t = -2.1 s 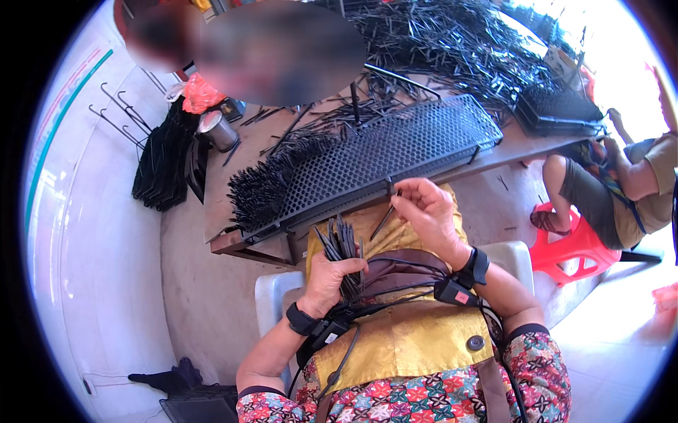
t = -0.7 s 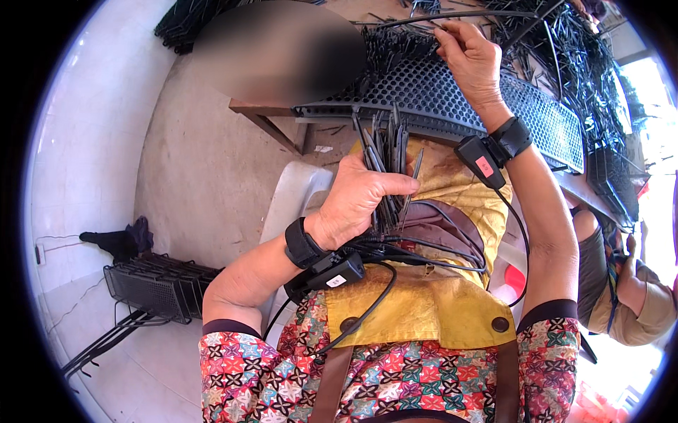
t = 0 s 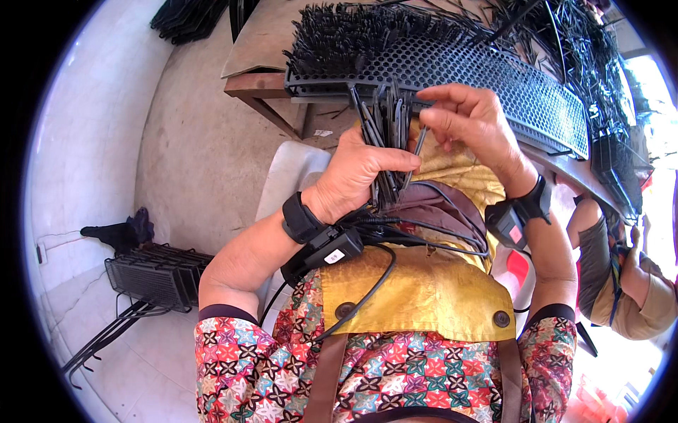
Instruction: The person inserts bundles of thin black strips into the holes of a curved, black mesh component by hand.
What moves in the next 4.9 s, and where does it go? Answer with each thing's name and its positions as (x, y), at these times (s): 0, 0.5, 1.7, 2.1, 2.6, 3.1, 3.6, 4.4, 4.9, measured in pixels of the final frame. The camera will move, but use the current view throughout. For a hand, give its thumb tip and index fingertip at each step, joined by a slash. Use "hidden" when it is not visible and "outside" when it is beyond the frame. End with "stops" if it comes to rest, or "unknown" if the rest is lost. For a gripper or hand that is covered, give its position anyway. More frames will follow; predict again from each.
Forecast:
bundle of thin black strips: (386, 143) (397, 157) (390, 159) (393, 169) (388, 155) (380, 153) (390, 152) (377, 138) (374, 140)
thin black strip: (418, 148) (428, 156) (427, 173) (428, 177) (429, 167) (430, 156) (436, 164) (465, 77) (430, 11)
left hand: (416, 162)/(413, 139) (424, 177)/(429, 156) (410, 170)/(415, 152) (414, 179)/(416, 166) (410, 161)/(409, 148) (397, 166)/(400, 149) (410, 171)/(411, 153) (406, 154)/(399, 132) (405, 151)/(397, 132)
right hand: (423, 111)/(420, 99) (440, 142)/(440, 129) (438, 157)/(442, 151) (439, 164)/(442, 155) (455, 206)/(462, 188) (409, 234)/(405, 212) (439, 179)/(437, 171) (480, 68)/(483, 55) (445, 15)/(448, 5)

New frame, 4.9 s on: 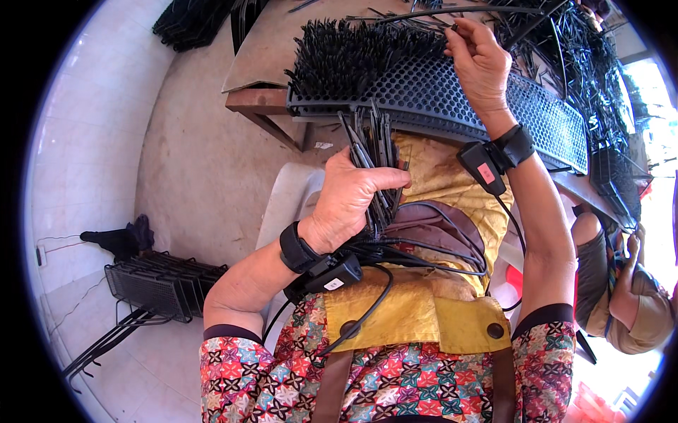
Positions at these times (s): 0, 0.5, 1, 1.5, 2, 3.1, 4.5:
bundle of thin black strips: (375, 164) (374, 163) (379, 166) (383, 171) (395, 175) (386, 172) (394, 177)
thin black strip: hidden hidden (462, 53) (423, 46) hidden hidden hidden
left hand: (405, 175)/(397, 155) (403, 170)/(397, 154) (407, 174)/(402, 159) (412, 181)/(404, 164) (419, 193)/(421, 176) (410, 184)/(414, 170) (417, 193)/(421, 175)
right hand: (447, 33)/(451, 22) (423, 89)/(422, 78) (478, 44)/(480, 33) (433, 48)/(430, 40) (429, 137)/(423, 137) (434, 161)/(433, 156) (428, 153)/(426, 147)

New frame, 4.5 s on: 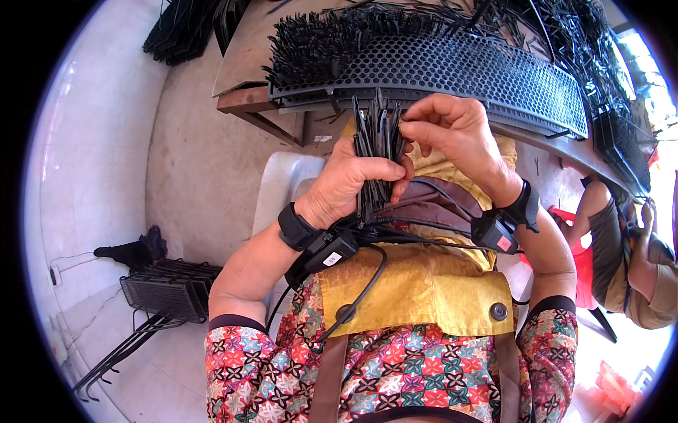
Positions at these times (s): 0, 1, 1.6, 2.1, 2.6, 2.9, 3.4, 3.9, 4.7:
bundle of thin black strips: (376, 153) (358, 146) (361, 146) (352, 144) (359, 146) (359, 145) (371, 151) (371, 151) (360, 143)
thin black strip: (400, 135) (376, 20) hidden hidden hidden hidden hidden hidden hidden
thin black strip: hidden hidden (386, 135) (420, 85) (398, 18) hidden hidden hidden hidden
left hand: (401, 166)/(405, 149) (388, 153)/(379, 139) (391, 153)/(385, 138) (379, 147)/(375, 134) (389, 150)/(381, 138) (390, 151)/(383, 136) (398, 165)/(404, 141) (398, 161)/(401, 143) (387, 144)/(393, 139)
right hand: (408, 125)/(406, 120) (381, 13)/(391, 13) (390, 126)/(391, 114) (443, 60)/(443, 54) (407, 12)/(406, 4) (395, 34)/(395, 28) (411, 115)/(408, 104) (419, 131)/(417, 126) (416, 202)/(404, 180)

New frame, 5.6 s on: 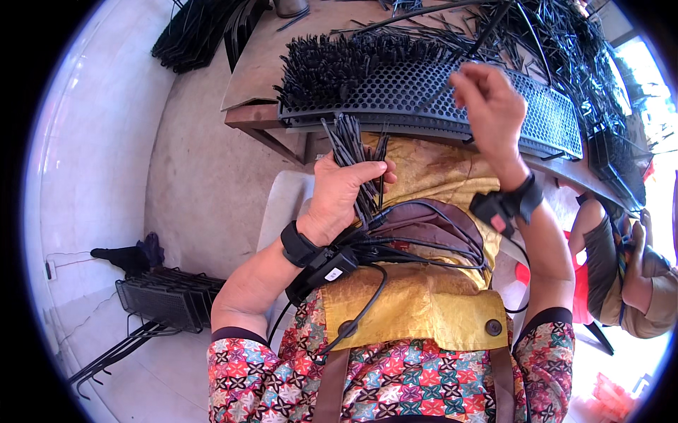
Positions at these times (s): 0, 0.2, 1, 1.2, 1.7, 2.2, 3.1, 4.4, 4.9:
bundle of thin black strips: (356, 165) (360, 165) (356, 162) (359, 163) (355, 162) (356, 164) (361, 166) (378, 179) (377, 183)
thin black strip: (434, 95) (416, 34) hidden hidden hidden hidden hidden hidden hidden
thin black strip: hidden hidden (382, 149) (387, 154) (401, 49) (378, 53) hidden hidden hidden
left hand: (383, 166)/(376, 156) (386, 165)/(381, 156) (381, 158)/(382, 152) (386, 156)/(391, 150) (379, 157)/(380, 154) (380, 159)/(384, 158) (387, 165)/(384, 160) (399, 190)/(408, 163) (400, 190)/(403, 179)
right hand: (451, 79)/(456, 73) (433, 34)/(439, 27) (399, 108)/(400, 93) (398, 139)/(395, 130) (419, 34)/(421, 26) (395, 57)/(387, 49) (430, 54)/(430, 46) (410, 173)/(409, 174) (418, 173)/(418, 160)

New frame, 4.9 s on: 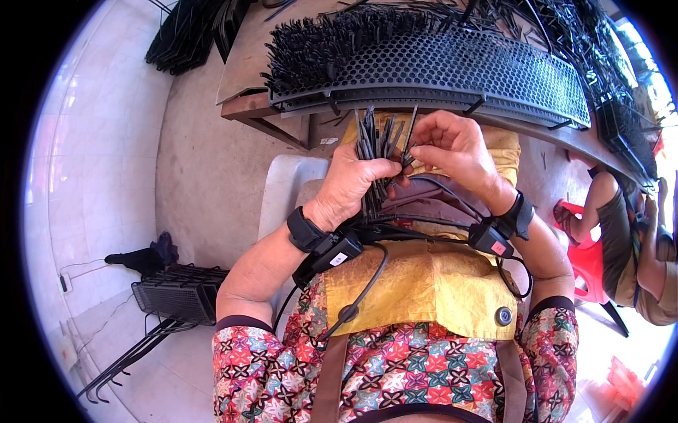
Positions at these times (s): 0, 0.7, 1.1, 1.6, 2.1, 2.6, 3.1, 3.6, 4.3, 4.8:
bundle of thin black strips: (374, 160) (379, 168) (387, 176) (393, 181) (389, 170) (385, 163) stops
thin black strip: hidden hidden hidden hidden (425, 136) (458, 109) (407, 24) (387, 24) hidden hidden
left hand: (398, 165)/(401, 154) (408, 175)/(412, 155) (416, 189)/(417, 170) (422, 199)/(423, 177) (418, 179)/(419, 165) (408, 170)/(407, 154) (401, 161)/(396, 146) stops
right hand: (415, 147)/(415, 133) (430, 143)/(429, 140) (431, 160)/(433, 156) (420, 156)/(418, 150) (455, 117)/(451, 116) (496, 86)/(490, 84) (433, 12)/(434, 10) (388, 13)/(399, 11) (387, 11)/(389, 10) (396, 38)/(405, 35)

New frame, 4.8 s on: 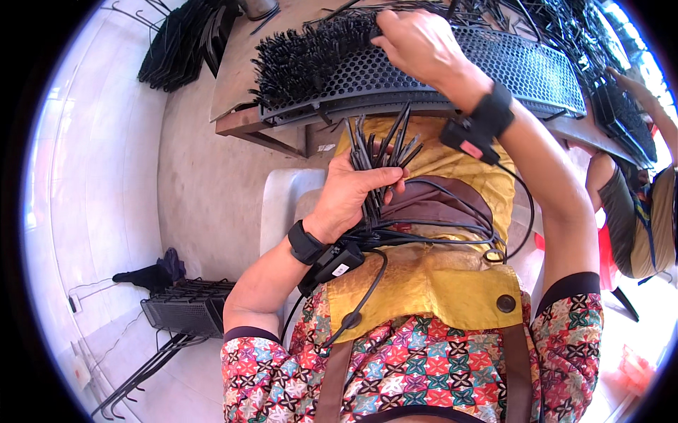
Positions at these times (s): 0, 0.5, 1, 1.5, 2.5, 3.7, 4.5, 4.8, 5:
bundle of thin black strips: (375, 167) (385, 172) (389, 178) (382, 170) (387, 178) (391, 180) (376, 167) stops
thin black strip: hidden (387, 138) (410, 72) (403, 24) hidden hidden hidden hidden hidden
thin black strip: hidden hidden hidden hidden hidden (408, 161) (416, 18) (392, 23) hidden
left hand: (396, 170)/(392, 151) (402, 163)/(410, 163) (405, 162)/(412, 163) (397, 153)/(405, 162) (414, 181)/(415, 173) (416, 182)/(416, 177) (391, 157)/(394, 150) (395, 158)/(396, 150) (397, 162)/(396, 150)
right hand: (381, 41)/(390, 37) (394, 119)/(391, 117) (440, 42)/(435, 40) (416, 10)/(414, 3) (395, 134)/(389, 127) (416, 143)/(413, 135) (433, 7)/(435, 3) (403, 13)/(403, 5) (386, 23)/(386, 17)

